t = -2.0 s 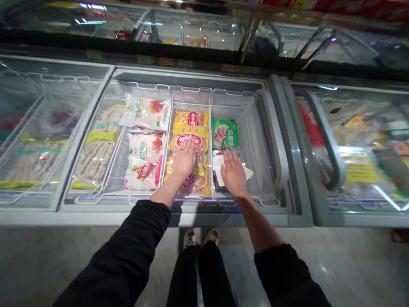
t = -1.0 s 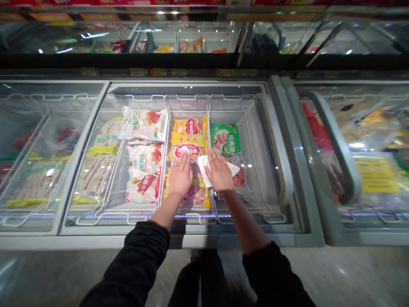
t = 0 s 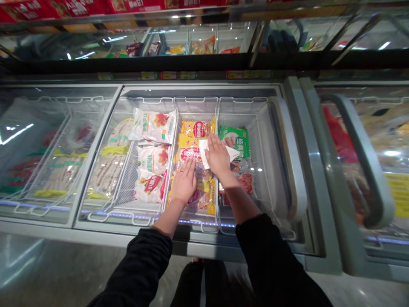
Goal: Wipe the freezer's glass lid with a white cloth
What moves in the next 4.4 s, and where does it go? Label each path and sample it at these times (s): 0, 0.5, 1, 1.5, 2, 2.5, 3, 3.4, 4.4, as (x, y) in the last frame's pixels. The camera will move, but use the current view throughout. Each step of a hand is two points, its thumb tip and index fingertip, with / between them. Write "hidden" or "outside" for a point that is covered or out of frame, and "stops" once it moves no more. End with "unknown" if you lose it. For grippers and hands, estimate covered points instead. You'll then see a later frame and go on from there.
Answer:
white cloth: (217, 153) (224, 146) (228, 151) (226, 150) (225, 142) (219, 135) (221, 124) (230, 121) (217, 113)
left hand: (193, 174)/(196, 160) (192, 175)/(196, 160) (192, 175)/(196, 161) (197, 136)/(202, 122) (202, 130)/(204, 119) (203, 130)/(203, 120) (203, 130)/(204, 120) (202, 132)/(204, 121) (199, 110)/(201, 101)
right hand: (206, 150)/(207, 137) (214, 142)/(216, 129) (220, 145)/(222, 133) (216, 147)/(218, 134) (215, 139)/(216, 128) (209, 133)/(208, 121) (211, 119)/(212, 110) (222, 116)/(224, 108) (208, 110)/(208, 101)

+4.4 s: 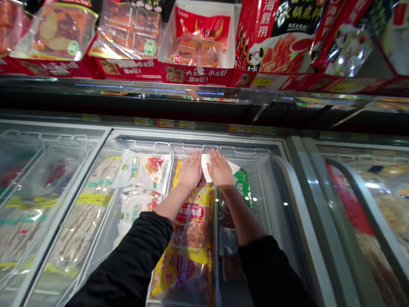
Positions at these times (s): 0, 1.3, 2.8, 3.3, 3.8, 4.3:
white cloth: (219, 167) (221, 161) (236, 153) (244, 153) (243, 159) (241, 177)
right hand: (208, 163)/(209, 151) (212, 163)/(209, 154) (225, 152)/(224, 142) (234, 152)/(233, 142) (233, 158)/(231, 148) (231, 178)/(225, 165)

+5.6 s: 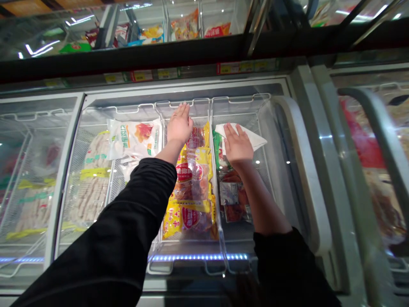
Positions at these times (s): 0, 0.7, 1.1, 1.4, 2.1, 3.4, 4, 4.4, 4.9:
white cloth: (239, 139) (227, 142) (236, 158) (226, 166) (236, 182) (243, 186) (231, 200) (232, 215) (229, 214)
left hand: (188, 119)/(191, 104) (202, 156)/(202, 140) (201, 162)/(201, 145) stops
right hand: (226, 140)/(223, 125) (214, 144)/(210, 131) (225, 160)/(220, 146) (215, 171)/(207, 157) (223, 187)/(216, 171) (230, 187)/(225, 170) (218, 205)/(213, 188) (219, 221)/(211, 204) (216, 222)/(208, 205)

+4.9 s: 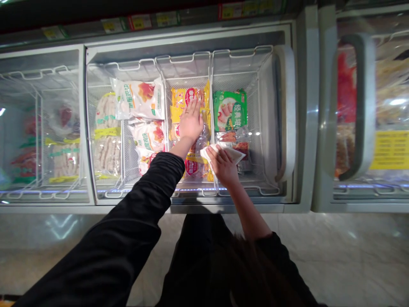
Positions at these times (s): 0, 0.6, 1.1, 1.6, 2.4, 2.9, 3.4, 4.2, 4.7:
white cloth: (222, 156) (225, 156) (230, 167) (221, 171) (230, 180) (229, 190) (231, 201) (250, 203) (246, 198)
left hand: (200, 116)/(202, 100) (196, 162)/(199, 148) (196, 163)/(200, 150) (196, 163)/(198, 150) (196, 163)/(199, 149) (196, 164)/(199, 148) (205, 196)/(206, 180) (215, 193)/(214, 178) (216, 189)/(216, 174)
right hand: (211, 162)/(205, 150) (216, 161)/(210, 150) (222, 172)/(214, 160) (213, 177)/(204, 167) (221, 188)/(213, 176) (223, 196)/(210, 185) (222, 204)/(216, 190) (239, 209)/(233, 195) (235, 204)/(229, 191)

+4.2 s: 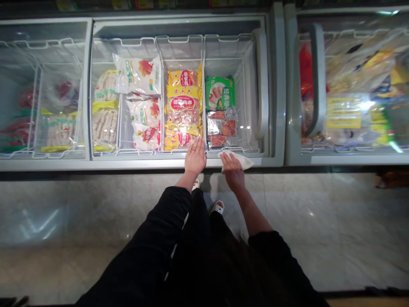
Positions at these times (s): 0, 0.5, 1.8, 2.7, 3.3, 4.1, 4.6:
white cloth: (234, 160) (230, 156) (231, 139) (229, 141) (229, 138) (229, 134) (229, 131)
left hand: (204, 152)/(203, 140) (205, 148)/(205, 135) (205, 151)/(205, 137) (203, 150)/(206, 136) (202, 131)/(202, 118) stops
right hand: (225, 167)/(220, 156) (221, 162)/(216, 152) (220, 141)/(219, 128) (221, 140)/(220, 127) (219, 138)/(217, 125) (220, 136)/(214, 125) (221, 134)/(214, 125)

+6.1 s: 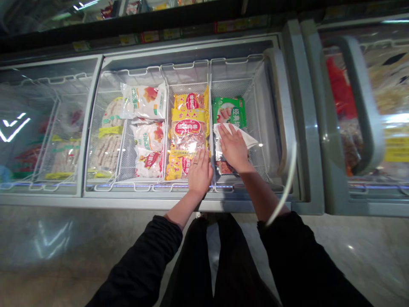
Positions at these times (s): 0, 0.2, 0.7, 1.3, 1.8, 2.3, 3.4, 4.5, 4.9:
white cloth: (235, 138) (237, 147) (232, 139) (230, 129) (230, 118) (226, 113) (231, 106) (232, 97) (239, 97)
left hand: (207, 164)/(208, 149) (204, 161)/(207, 144) (205, 124)/(203, 110) (205, 125)/(207, 110) (205, 125)/(206, 111) (204, 125)/(206, 112) (204, 127)/(204, 113) (204, 127)/(206, 112) (202, 110)/(205, 94)
right hand: (221, 140)/(216, 126) (225, 150)/(218, 136) (221, 143)/(213, 129) (221, 133)/(213, 122) (219, 122)/(211, 107) (214, 117)/(207, 102) (219, 111)/(211, 95) (221, 101)/(214, 87) (228, 99)/(225, 89)

